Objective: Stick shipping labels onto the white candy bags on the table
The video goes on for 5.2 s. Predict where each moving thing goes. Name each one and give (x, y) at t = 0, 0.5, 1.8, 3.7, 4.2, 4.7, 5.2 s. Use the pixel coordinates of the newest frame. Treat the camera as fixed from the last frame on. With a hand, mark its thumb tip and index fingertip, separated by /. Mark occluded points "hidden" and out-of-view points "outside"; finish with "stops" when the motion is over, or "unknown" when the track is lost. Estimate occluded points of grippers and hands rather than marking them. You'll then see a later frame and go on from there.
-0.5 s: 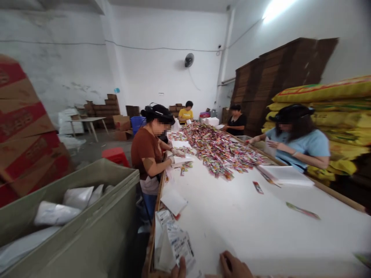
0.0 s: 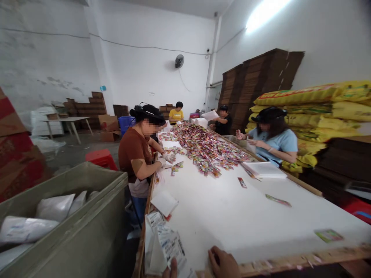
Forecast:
strip of shipping labels: hidden (176, 252) (157, 257) outside (175, 258) (167, 255) (165, 255)
white candy bag: hidden hidden hidden (251, 234) (251, 234) (243, 236) (244, 242)
shipping label: hidden hidden (257, 258) (195, 226) stops
shipping label: hidden hidden hidden outside (276, 217) (240, 233) (246, 242)
right hand: (211, 251)/(210, 257) (216, 237)/(219, 235) (257, 230)/(252, 234) outside/(193, 271) (273, 212)/(271, 216) (238, 243)/(248, 222) (253, 235)/(259, 243)

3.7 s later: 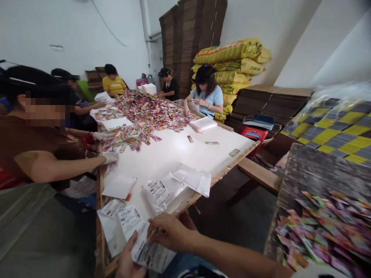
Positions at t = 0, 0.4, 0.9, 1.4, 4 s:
strip of shipping labels: (148, 246) (136, 231) (127, 236) (125, 236) (124, 245)
shipping label: (152, 247) (206, 159) (188, 179) (191, 184) hidden
right hand: (149, 244)/(146, 238) (204, 156)/(204, 159) (187, 186)/(193, 168) (194, 177)/(199, 179) (135, 254)/(128, 247)

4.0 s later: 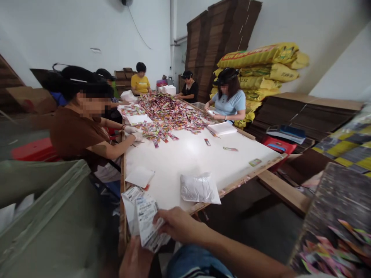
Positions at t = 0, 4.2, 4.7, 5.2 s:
strip of shipping labels: (150, 224) hidden hidden (124, 246)
white candy bag: hidden hidden (207, 139) (169, 199)

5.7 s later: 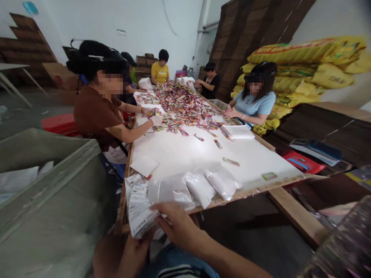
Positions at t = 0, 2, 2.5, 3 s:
strip of shipping labels: (141, 212) (152, 219) (134, 218) (135, 218)
shipping label: (143, 215) (199, 185) stops
left hand: (151, 234)/(147, 219) (151, 217)/(152, 208) (131, 213)/(128, 209) (136, 217)/(134, 210)
right hand: (163, 218)/(156, 205) (183, 227)/(182, 233) (221, 173)/(220, 168) (207, 164)/(206, 162)

